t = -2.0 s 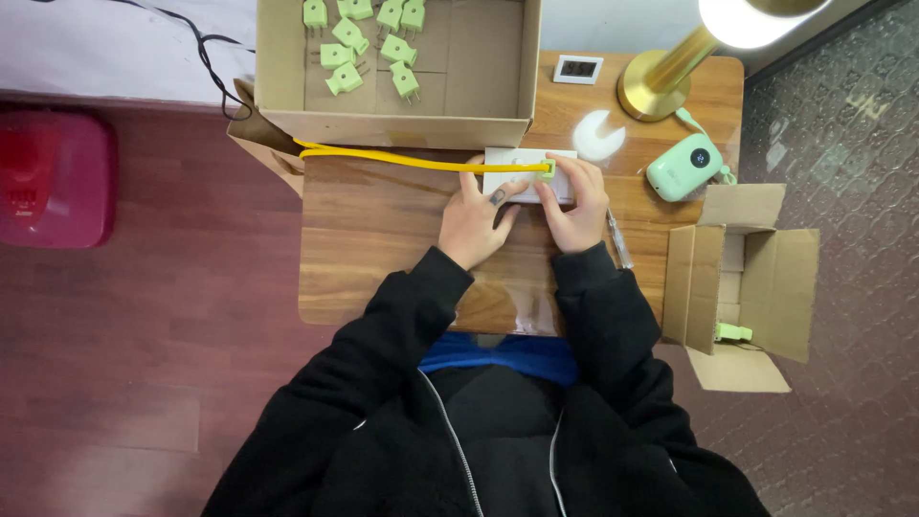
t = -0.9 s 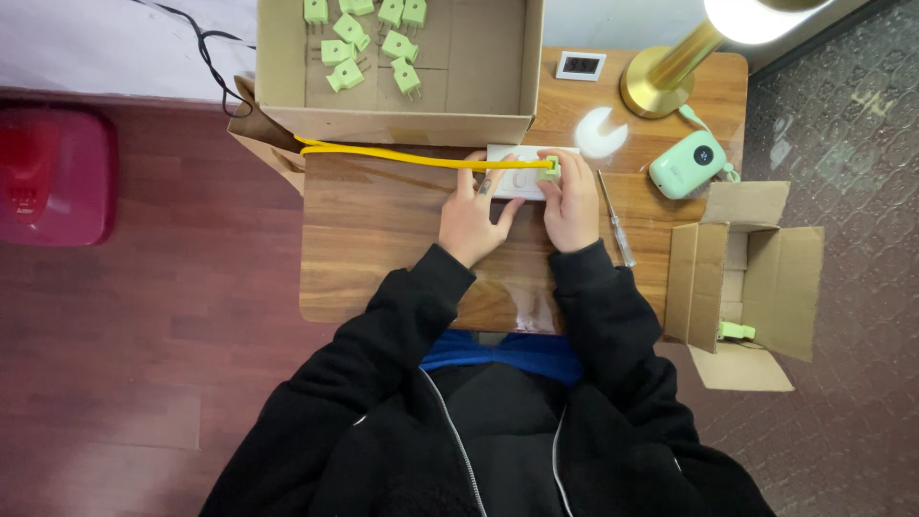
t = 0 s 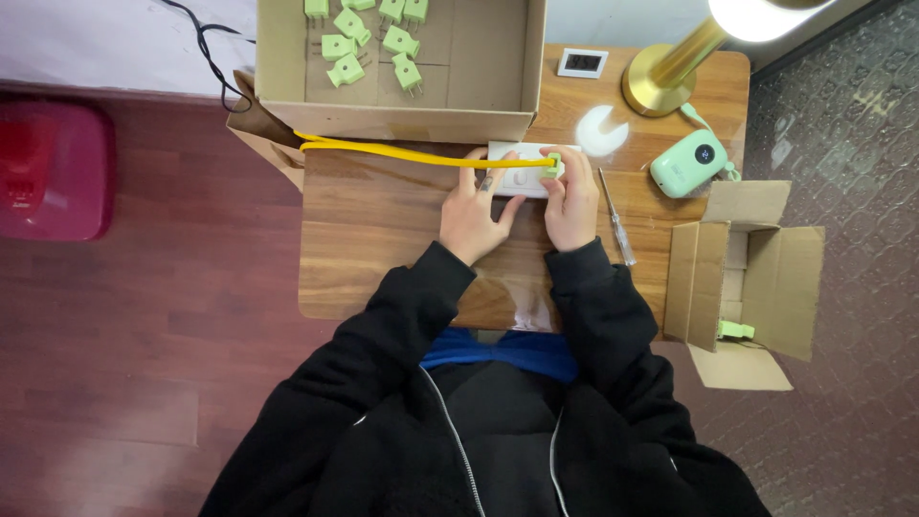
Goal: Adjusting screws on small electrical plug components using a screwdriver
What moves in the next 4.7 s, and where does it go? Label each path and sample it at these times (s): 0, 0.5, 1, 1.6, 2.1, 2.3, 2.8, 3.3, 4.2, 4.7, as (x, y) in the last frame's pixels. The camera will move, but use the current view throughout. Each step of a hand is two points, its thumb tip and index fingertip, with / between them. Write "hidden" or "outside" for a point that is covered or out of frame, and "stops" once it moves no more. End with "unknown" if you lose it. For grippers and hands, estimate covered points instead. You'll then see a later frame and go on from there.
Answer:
green plug base shell: (553, 167) (554, 173) (533, 240) (520, 253) stops
green plug cover: (553, 167) (554, 173) (533, 239) (520, 252) stops
clear-handled screwdriver: (615, 218) (615, 218) (615, 218) (615, 218) (625, 216) (623, 217) (645, 226) (559, 209) (547, 214) (551, 244)
yellow electrical cable: (421, 159) (420, 165) (404, 201) (397, 207) stops
left hand: (524, 196)/(512, 155) (518, 198)/(504, 156) (520, 281)/(526, 272) (521, 262)/(516, 251) (531, 259)/(518, 240) stops
right hand: (547, 168)/(545, 150) (546, 180)/(555, 154) (529, 250)/(534, 227) (536, 264)/(532, 239) (610, 245)/(631, 239) (610, 242)/(630, 249) (635, 242)/(651, 238) (553, 232)/(565, 226) (534, 234)/(545, 231) (553, 247)/(530, 249)

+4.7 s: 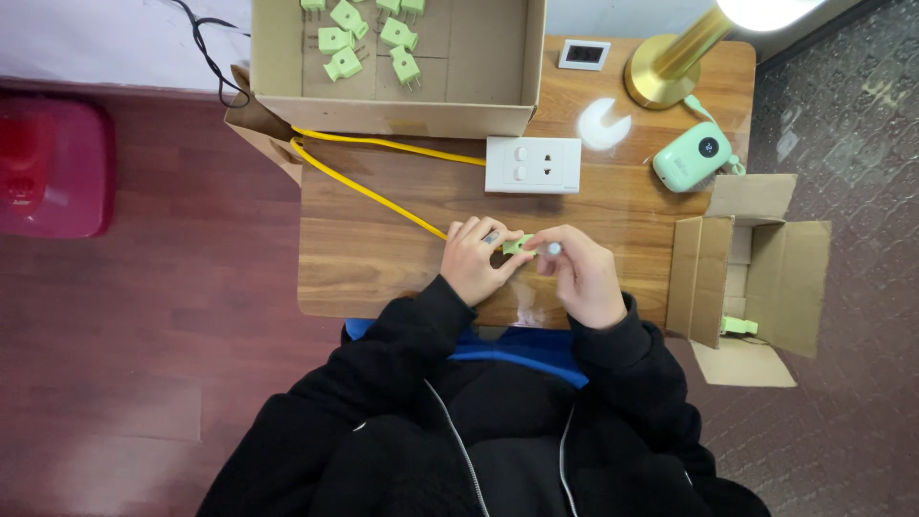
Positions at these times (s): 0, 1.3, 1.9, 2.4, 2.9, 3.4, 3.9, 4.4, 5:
right hand: (552, 245)/(528, 247) (538, 246)/(542, 223) (539, 244)/(543, 226) (569, 236)/(526, 236) (548, 246)/(530, 241) (526, 253)/(538, 243) (527, 256)/(539, 236) (544, 244)/(529, 222) (554, 239)/(530, 219)

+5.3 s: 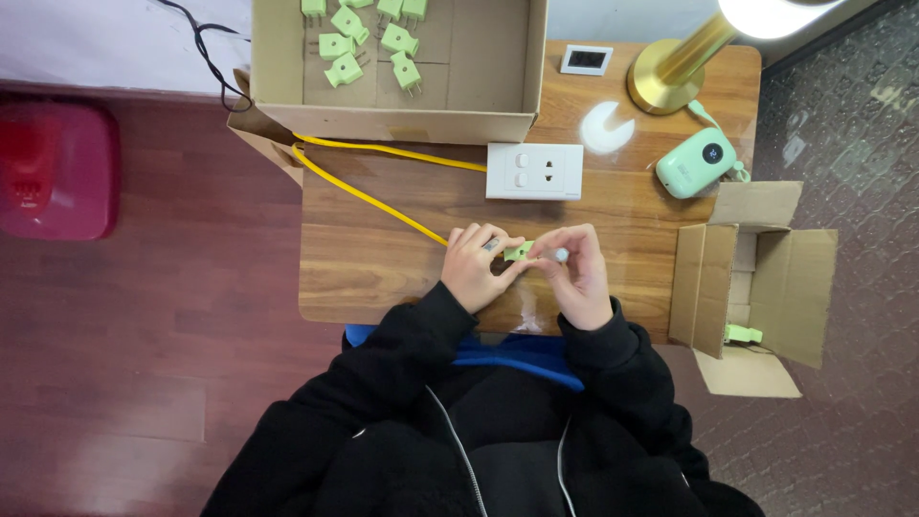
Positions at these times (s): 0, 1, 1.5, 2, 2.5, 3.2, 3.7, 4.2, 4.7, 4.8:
green plug base shell: (520, 251) (521, 253) (521, 252) (521, 252) (520, 253) (520, 252) (521, 252) (522, 250) (513, 272) (514, 271)
green plug cover: (520, 250) (521, 251) (521, 251) (521, 252) (520, 251) (520, 251) (521, 251) (522, 248) (513, 272) (514, 271)
clear-handled screwdriver: (549, 254) (546, 248) (548, 254) (543, 251) (546, 259) (617, 231) stops
metal plug prong: hidden hidden hidden hidden hidden (542, 246) (542, 246) (543, 243) (533, 269) (534, 268)
metal plug prong: hidden hidden hidden hidden hidden (542, 255) (542, 255) (544, 252) (533, 277) (534, 277)
left hand: (528, 264)/(522, 244) (530, 262)/(521, 243) (530, 264)/(521, 244) (530, 263)/(521, 245) (530, 263)/(521, 245) (530, 263)/(520, 243) (521, 264)/(521, 241) (522, 262)/(517, 239) (511, 282)/(511, 260) (512, 281)/(514, 259)
right hand: (536, 258)/(552, 247) (559, 246)/(536, 231) (532, 258)/(545, 248) (539, 259)/(542, 231) (541, 261)/(548, 250) (616, 254)/(626, 257) (592, 252)/(599, 264) (548, 246)/(560, 256) (541, 257)/(541, 251) (529, 266)/(526, 252)

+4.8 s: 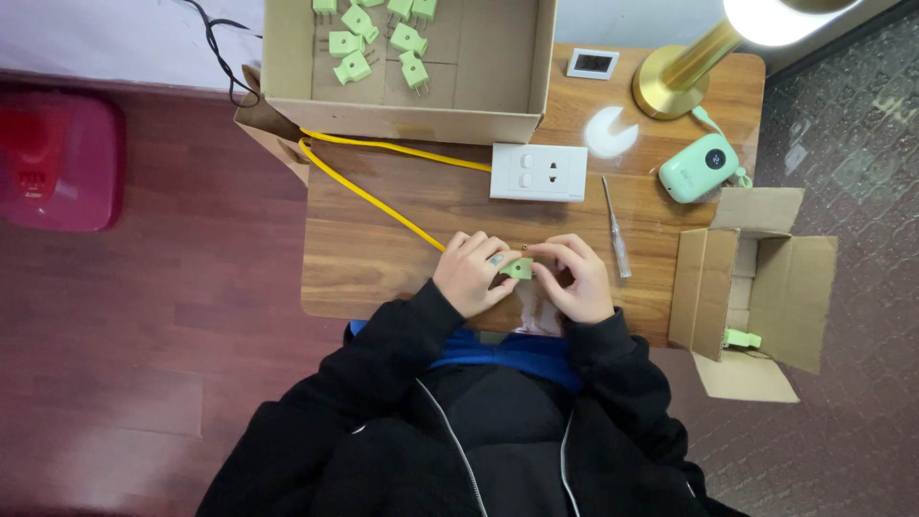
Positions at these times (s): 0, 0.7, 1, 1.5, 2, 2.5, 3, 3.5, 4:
green plug cover: (517, 269) (521, 264) (521, 264) (534, 247) (540, 239) (547, 235) (556, 237) (562, 233) (568, 230)
left hand: (515, 279)/(517, 257) (501, 264)/(493, 260) stops
right hand: (531, 264)/(529, 250) (522, 273)/(524, 252) (524, 275)/(526, 252) (535, 260)/(541, 233) (551, 247)/(542, 234) (555, 241)/(548, 230) (559, 242)/(557, 230) (567, 237)/(566, 223) (542, 260)/(541, 258)

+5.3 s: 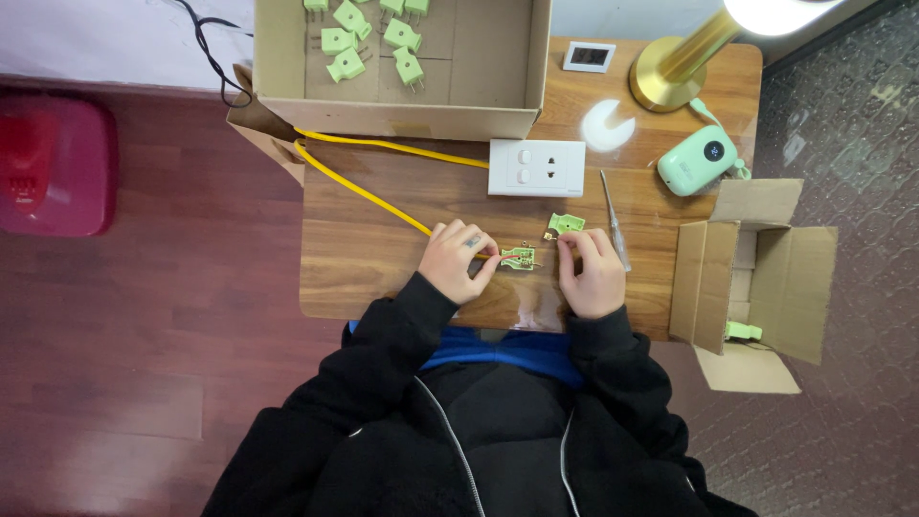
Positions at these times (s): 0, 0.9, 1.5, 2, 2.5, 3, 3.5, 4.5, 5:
yellow electrical cable: (395, 211) (395, 210) (397, 210) (396, 210) (403, 200) stops
metal plug prong: (537, 264) (536, 263) (549, 246) (548, 242) (548, 242) (548, 242) (548, 242) (546, 245) (535, 261)
left hand: (498, 259)/(490, 257) (499, 258)/(491, 257) (499, 259)/(492, 257) (492, 267)/(493, 259) (508, 224)/(511, 221) (507, 216)/(516, 212) (510, 241)/(514, 230) (519, 271)/(515, 247) (518, 271)/(516, 246)
right hand: (563, 242)/(561, 242) (540, 267)/(541, 263) (557, 252)/(558, 250) (533, 269)/(536, 249) (534, 271)/(535, 251) (534, 272)/(536, 251) (540, 263)/(540, 245) (551, 249)/(554, 248) (536, 264)/(539, 261)

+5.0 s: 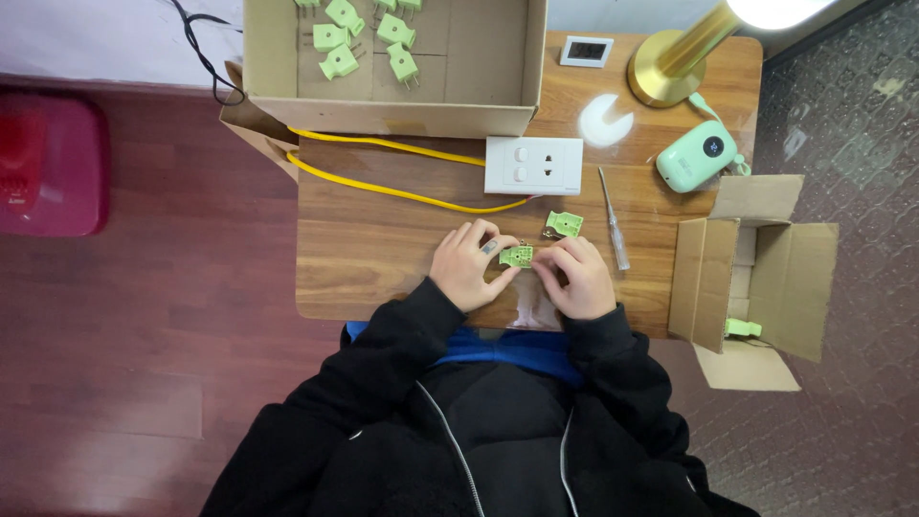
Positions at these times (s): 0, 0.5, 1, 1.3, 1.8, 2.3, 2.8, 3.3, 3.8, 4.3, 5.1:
metal plug prong: (549, 233) (549, 233) (549, 233) (549, 233) (547, 237) (547, 241) (536, 252) stops
right hand: (534, 262)/(537, 260) (534, 260)/(531, 258) (536, 263)/(532, 265) (545, 260)/(537, 257) (555, 243)/(556, 244) (556, 242)/(559, 245) (540, 250)/(543, 252) (532, 255)/(532, 254) (543, 248)/(543, 242) (560, 238)/(565, 222) (561, 243)/(572, 221)

